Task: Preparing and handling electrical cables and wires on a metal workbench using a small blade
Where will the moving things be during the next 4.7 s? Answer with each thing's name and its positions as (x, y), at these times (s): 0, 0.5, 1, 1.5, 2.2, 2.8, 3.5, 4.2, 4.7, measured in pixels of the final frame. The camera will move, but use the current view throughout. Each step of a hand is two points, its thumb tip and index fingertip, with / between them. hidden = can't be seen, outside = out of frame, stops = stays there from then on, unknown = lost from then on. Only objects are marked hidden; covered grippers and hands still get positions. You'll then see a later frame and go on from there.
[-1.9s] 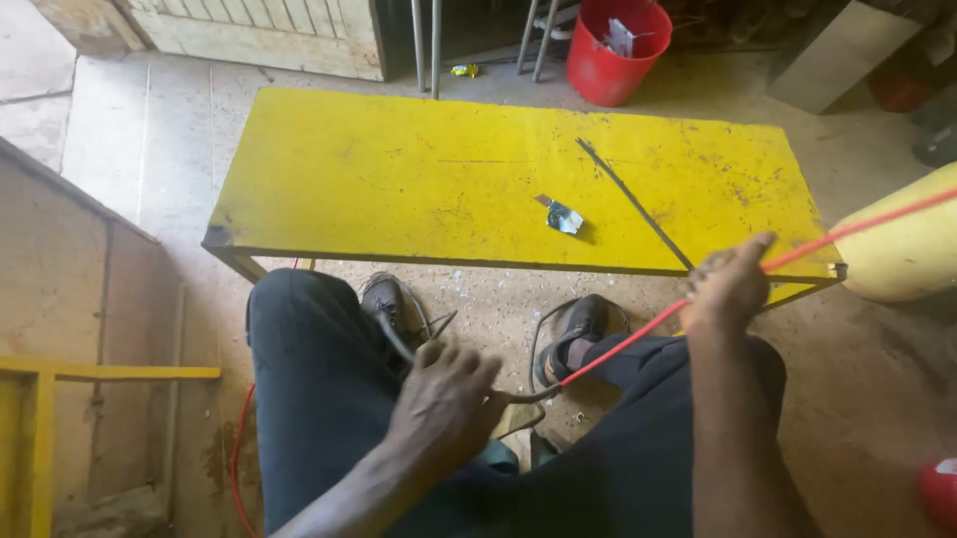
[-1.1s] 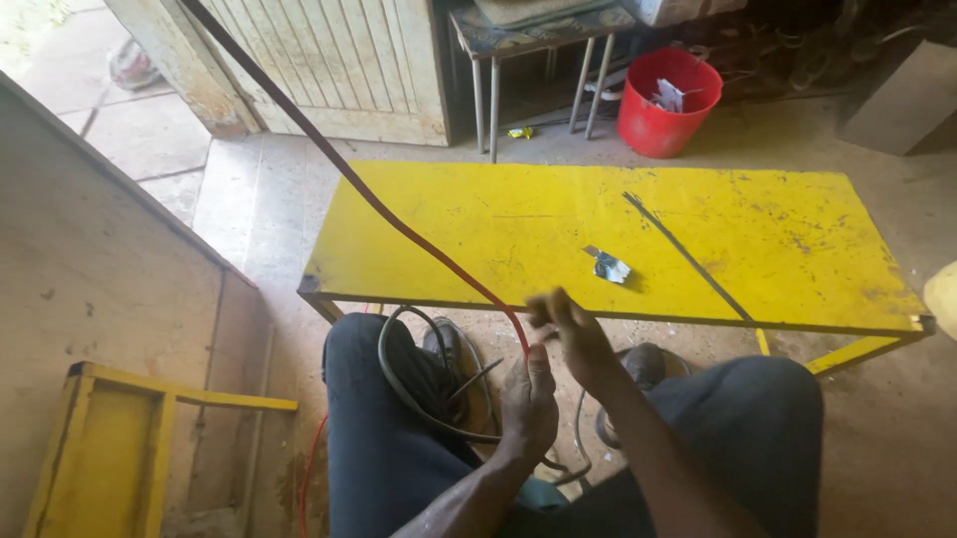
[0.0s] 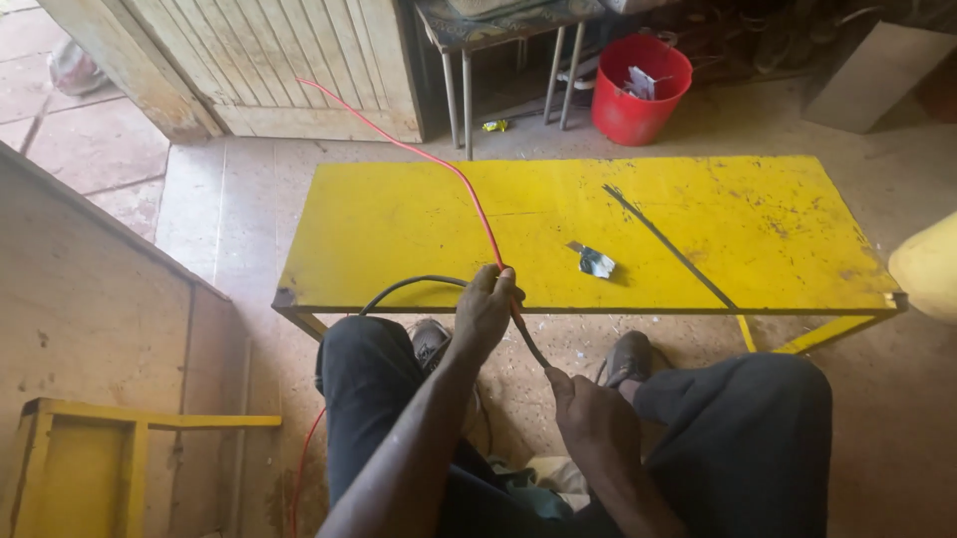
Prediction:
black cable with exposed red wire: (517, 318) (511, 282) (512, 254) (515, 250) stops
small blade with wrapped handle: (594, 262) (594, 262) (589, 256) (557, 254) (539, 262) stops
left hand: (507, 271)/(517, 282) (519, 223)/(503, 229) (508, 195)/(503, 203) (513, 191)/(502, 202) (496, 186)/(497, 190) stops
right hand: (552, 368)/(565, 401) (534, 310)/(549, 349) (587, 245)/(605, 254) (541, 241)/(548, 247) (521, 235)/(523, 247) stops

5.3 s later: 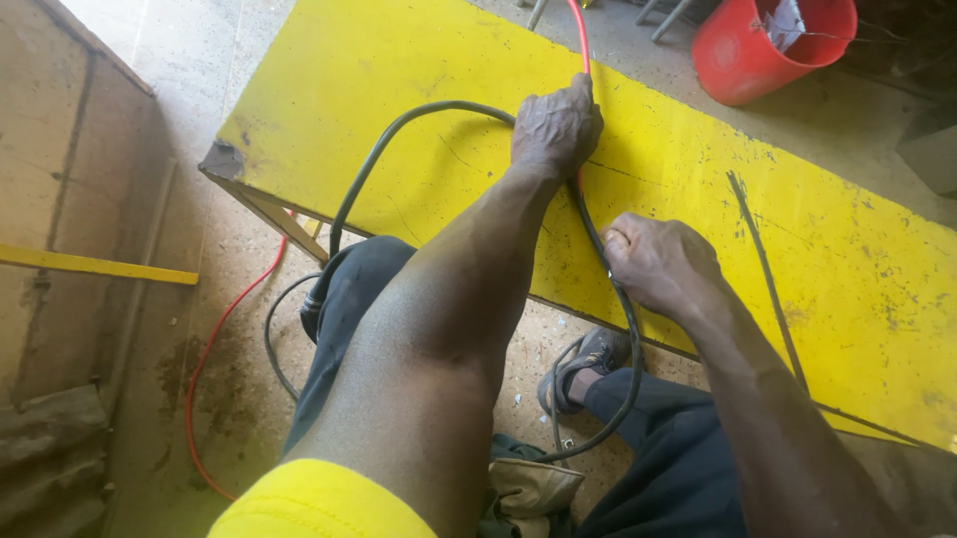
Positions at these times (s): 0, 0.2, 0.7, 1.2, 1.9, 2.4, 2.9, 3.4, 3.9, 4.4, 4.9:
black cable with exposed red wire: (580, 197) (579, 195) (580, 195) (578, 197) (574, 194) (571, 196) (567, 193) (562, 191) (560, 187) (561, 187) (580, 230)
small blade with wrapped handle: (612, 275) hidden hidden hidden hidden hidden (614, 376) hidden hidden hidden (676, 294)
left hand: (586, 93)/(585, 112) (583, 93)/(584, 111) (584, 92)/(585, 110) (580, 93)/(584, 110) (575, 93)/(580, 109) (569, 97)/(575, 109) (563, 99)/(570, 102) (565, 101)/(565, 102) (562, 98)/(563, 102) (562, 97)/(561, 102) (622, 125)/(593, 125)
right hand: (616, 234)/(617, 261) (609, 242)/(619, 255) (616, 259)/(625, 263) (626, 283)/(636, 292) (638, 329)/(649, 332) (638, 351)/(646, 343) (636, 369)/(638, 369) (631, 389)/(634, 377) (619, 405)/(622, 398) (619, 434)/(600, 421) (687, 267)/(689, 262)

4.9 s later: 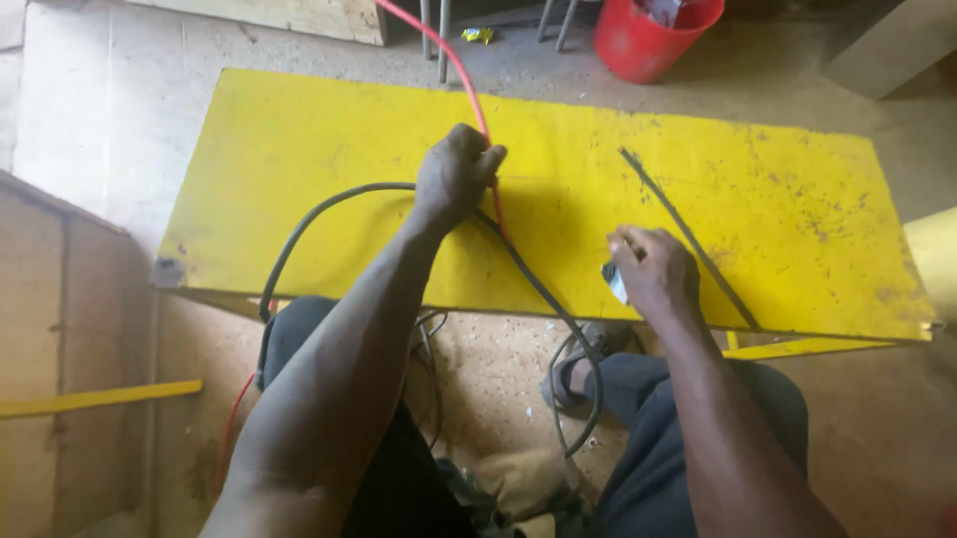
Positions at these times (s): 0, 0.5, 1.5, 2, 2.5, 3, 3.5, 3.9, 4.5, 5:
black cable with exposed red wire: (508, 247) (545, 371) (604, 412) (691, 517) (663, 480) (652, 526) (570, 465) (549, 275) (506, 274) (511, 267)
small blade with wrapped handle: (615, 278) (635, 273) stops
left hand: (509, 148)/(489, 155) (558, 293)/(562, 287) (597, 418)/(566, 407) outside outside outside/(636, 449) (571, 403)/(574, 409) (548, 167)/(523, 217) (512, 253)/(499, 219) (511, 223)/(476, 231)
right hand: (615, 251)/(618, 246) (558, 300)/(560, 314) (649, 303)/(595, 322) (907, 300)/(844, 306) outside/(915, 278) (926, 220)/(866, 245) (644, 296)/(597, 286) (579, 404)/(541, 431) (543, 337)/(550, 386) (531, 323)/(537, 358)

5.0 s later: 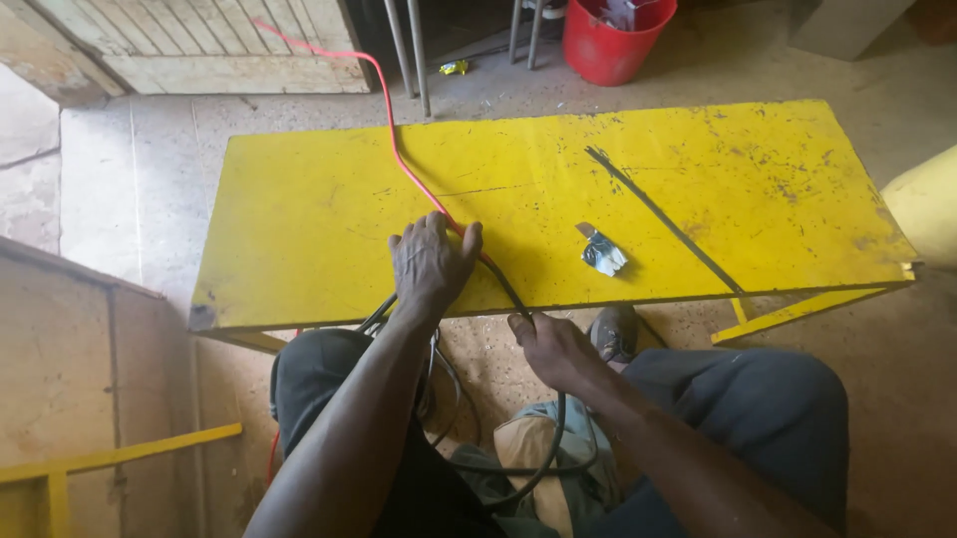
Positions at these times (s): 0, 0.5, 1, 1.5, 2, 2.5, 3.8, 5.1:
black cable with exposed red wire: (487, 263) (478, 244) (466, 229) (475, 235) stops
small blade with wrapped handle: (601, 251) (590, 247) (554, 239) (500, 261) (502, 263) hidden hidden hidden
left hand: (480, 223)/(453, 237) (461, 211)/(431, 205) (441, 183)/(424, 179) (438, 183)/(418, 176) (438, 185)/(415, 175) (439, 187)/(416, 177) (443, 189)/(407, 169) (446, 191)/(407, 169)
right hand: (512, 311)/(527, 343) (591, 238)/(622, 223) (551, 235)/(551, 236) (491, 231)/(493, 239) (492, 233)/(490, 238) (488, 238)/(496, 244) (504, 264)/(519, 268) (531, 302)/(541, 306)

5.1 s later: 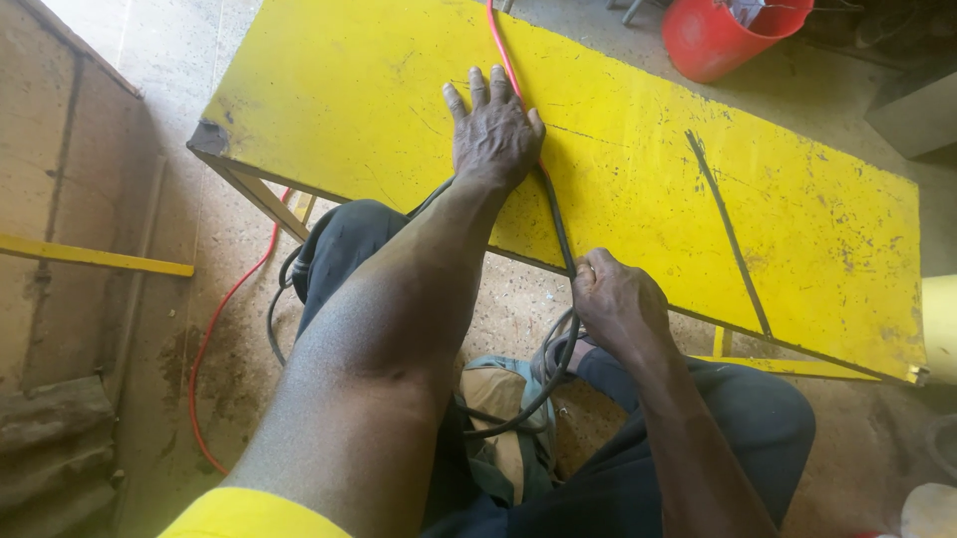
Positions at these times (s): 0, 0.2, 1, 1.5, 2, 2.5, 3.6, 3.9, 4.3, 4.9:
black cable with exposed red wire: (544, 179) (546, 180) (547, 184) (543, 180) (543, 181) (542, 181) (580, 214) (631, 221) (650, 301) (632, 402)
left hand: (536, 111)/(503, 67) (536, 111)/(503, 67) (534, 111)/(503, 68) (531, 111)/(502, 67) (531, 112)/(502, 68) (531, 112)/(503, 66) (592, 162)/(566, 129) (609, 226)/(625, 164) (614, 316)/(603, 300) (522, 353)/(515, 364)
right hand: (581, 265)/(583, 273) (585, 271)/(585, 284) (583, 314)/(581, 316) (574, 326)/(566, 338) (567, 340)/(557, 349) (557, 361)/(546, 357) (653, 200)/(667, 191) (626, 183)/(615, 175) (679, 236)/(649, 236) (914, 357)/(845, 349)

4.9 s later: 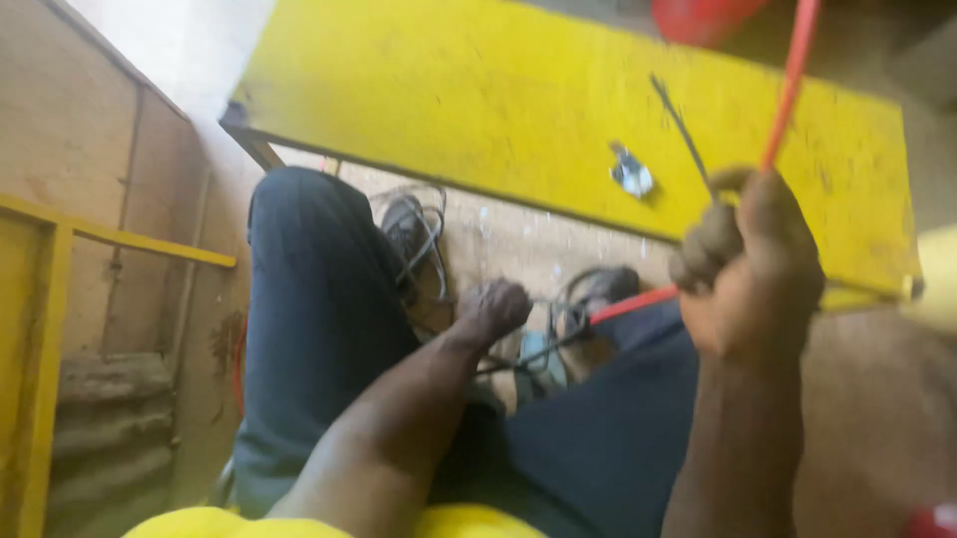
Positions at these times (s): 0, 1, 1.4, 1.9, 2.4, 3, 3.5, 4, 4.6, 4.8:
black cable with exposed red wire: (592, 318) (560, 322) (564, 281) (408, 60) (479, 40) (536, 125) (533, 180) (558, 157) (554, 172) (555, 170)
left hand: (510, 308)/(506, 321) (565, 337)/(557, 341) (573, 290)/(569, 310) outside outside (516, 84)/(528, 143) (521, 172)/(498, 196) (534, 161)/(544, 127) (531, 181)/(541, 180) (533, 178)/(545, 174)
right hand: (758, 188)/(711, 196) (572, 152)/(597, 136) (721, 197)/(724, 192) (682, 170)/(672, 176) (526, 222)/(470, 223) (621, 246)/(598, 297) (599, 269)/(578, 315) (587, 274)/(555, 312) (573, 269)/(537, 310) (577, 268)/(546, 305)

